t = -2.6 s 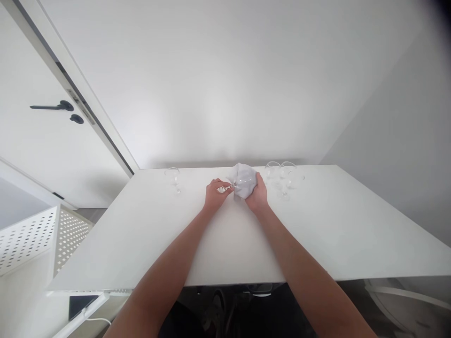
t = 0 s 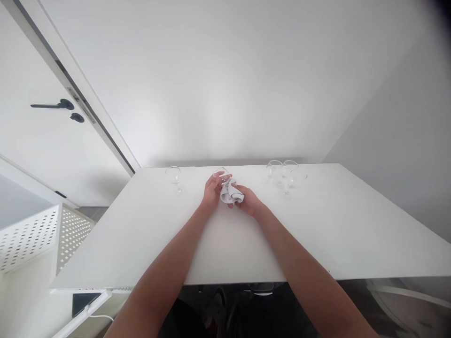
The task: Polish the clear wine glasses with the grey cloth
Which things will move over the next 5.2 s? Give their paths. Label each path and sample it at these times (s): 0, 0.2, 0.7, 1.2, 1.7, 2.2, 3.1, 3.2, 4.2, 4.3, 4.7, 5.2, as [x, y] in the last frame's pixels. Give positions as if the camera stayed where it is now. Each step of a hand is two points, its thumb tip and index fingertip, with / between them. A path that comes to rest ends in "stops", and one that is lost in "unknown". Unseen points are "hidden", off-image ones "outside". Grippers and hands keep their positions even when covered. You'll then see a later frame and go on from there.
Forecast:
grey cloth: [231, 192] [228, 194] [229, 193] [230, 194] [230, 192] [231, 191] [240, 184] stops
clear wine glass: [223, 182] [221, 181] [222, 181] [222, 181] [222, 181] [222, 181] [215, 176] [218, 176] [224, 176] stops
left hand: [218, 174]/[225, 172] [218, 174]/[223, 172] [219, 174]/[223, 173] [219, 175]/[223, 172] [219, 175]/[223, 173] [218, 175]/[223, 173] [213, 177]/[209, 166] [217, 178]/[212, 167] [227, 180]/[221, 170] stops
right hand: [231, 184]/[225, 193] [225, 188]/[226, 190] [228, 186]/[229, 190] [227, 187]/[228, 189] [227, 186]/[229, 190] [227, 187]/[229, 189] [253, 173]/[241, 177] [250, 174]/[238, 178] [244, 181]/[241, 180] stops

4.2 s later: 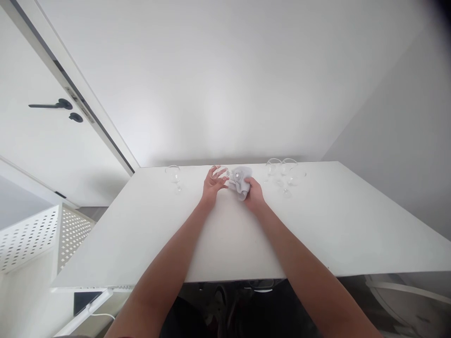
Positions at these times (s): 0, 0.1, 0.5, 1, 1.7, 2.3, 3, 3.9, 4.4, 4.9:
grey cloth: [240, 182] [240, 182] [240, 183] [240, 183] [242, 181] [240, 182] [242, 180] [226, 209] [226, 209] [243, 213]
clear wine glass: [224, 175] [224, 176] [225, 177] [224, 176] [225, 177] [223, 176] [216, 174] [222, 177] [229, 178] [253, 178]
left hand: [227, 179]/[221, 168] [228, 179]/[222, 170] [228, 180]/[223, 170] [227, 179]/[222, 171] [228, 179]/[223, 171] [227, 179]/[222, 171] [220, 174]/[211, 171] [229, 180]/[223, 172] [234, 183]/[229, 172] [225, 176]/[229, 177]
right hand: [244, 179]/[241, 178] [243, 179]/[241, 178] [243, 178]/[241, 180] [244, 179]/[242, 179] [245, 178]/[244, 179] [244, 180]/[243, 180] [247, 182]/[248, 183] [227, 203]/[219, 195] [227, 204]/[224, 193] unknown

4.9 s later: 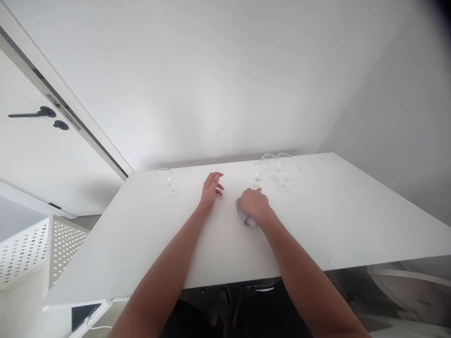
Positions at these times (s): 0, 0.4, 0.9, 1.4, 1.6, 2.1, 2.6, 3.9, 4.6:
grey cloth: [240, 212] [255, 215] [257, 214] [255, 215] [230, 210] [226, 194] [219, 194] [222, 180] [220, 190]
clear wine glass: [248, 175] [268, 173] stops
clear wine glass: [167, 179] [167, 179] [167, 179] [167, 179] [167, 179] [167, 179] [167, 179] [209, 183] [215, 190]
left hand: [219, 176]/[223, 176] [219, 176]/[224, 181] [220, 177]/[225, 182] [220, 177]/[224, 184] [220, 177]/[223, 185] [206, 176]/[211, 179] [136, 183]/[131, 180] [213, 188]/[207, 175] [219, 193]/[220, 182]

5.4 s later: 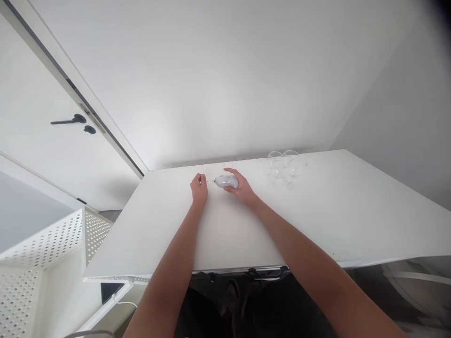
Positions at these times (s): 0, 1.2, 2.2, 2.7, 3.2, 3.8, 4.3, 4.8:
grey cloth: [227, 181] [229, 183] [230, 178] [232, 179] [232, 178] [234, 178] [233, 176] [243, 173]
clear wine glass: [222, 181] [222, 181] [223, 179] [225, 179] [225, 179] [226, 178] [226, 177] [235, 175]
left hand: [204, 174]/[205, 182] [205, 174]/[206, 181] [205, 175]/[206, 180] [208, 176]/[208, 180] [208, 176]/[208, 181] [210, 175]/[209, 179] [210, 175]/[210, 180] [224, 184]/[226, 189]
right hand: [224, 187]/[225, 170] [236, 173]/[231, 166] [228, 183]/[229, 168] [229, 180]/[232, 167] [232, 176]/[233, 167] [233, 175]/[234, 167] [232, 176]/[233, 168] [244, 170]/[246, 163]

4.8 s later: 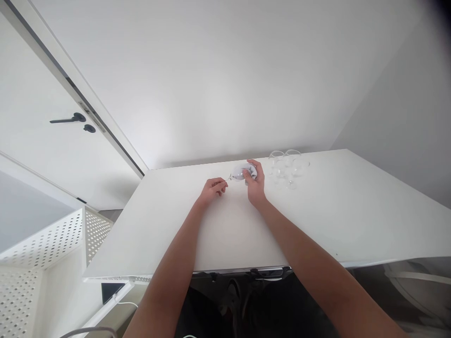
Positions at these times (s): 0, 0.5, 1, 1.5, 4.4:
grey cloth: [245, 173] [253, 166] [245, 169] [238, 172] [235, 174]
clear wine glass: [237, 175] [231, 169] [232, 174] [232, 173] [226, 173]
right hand: [245, 170]/[247, 163] [258, 166]/[263, 157] unknown

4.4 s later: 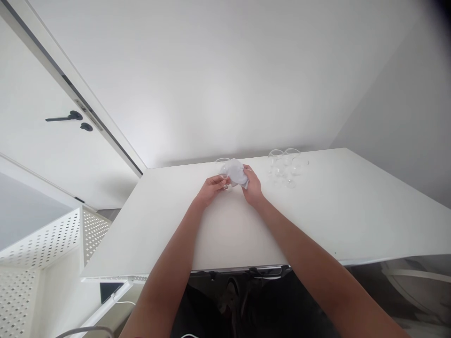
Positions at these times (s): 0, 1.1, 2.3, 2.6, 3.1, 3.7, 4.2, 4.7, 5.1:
grey cloth: [235, 173] hidden [226, 186] [226, 185] [225, 188] [226, 185] [240, 173] [231, 179] [230, 184]
clear wine glass: [225, 172] [220, 173] [216, 175] stops
left hand: [227, 181]/[229, 181] [213, 170]/[218, 165] [216, 174]/[219, 167] [218, 174]/[218, 168] [218, 173]/[218, 169] [217, 173]/[217, 168] [218, 175]/[212, 165] [220, 178]/[210, 165] [221, 178]/[212, 166]

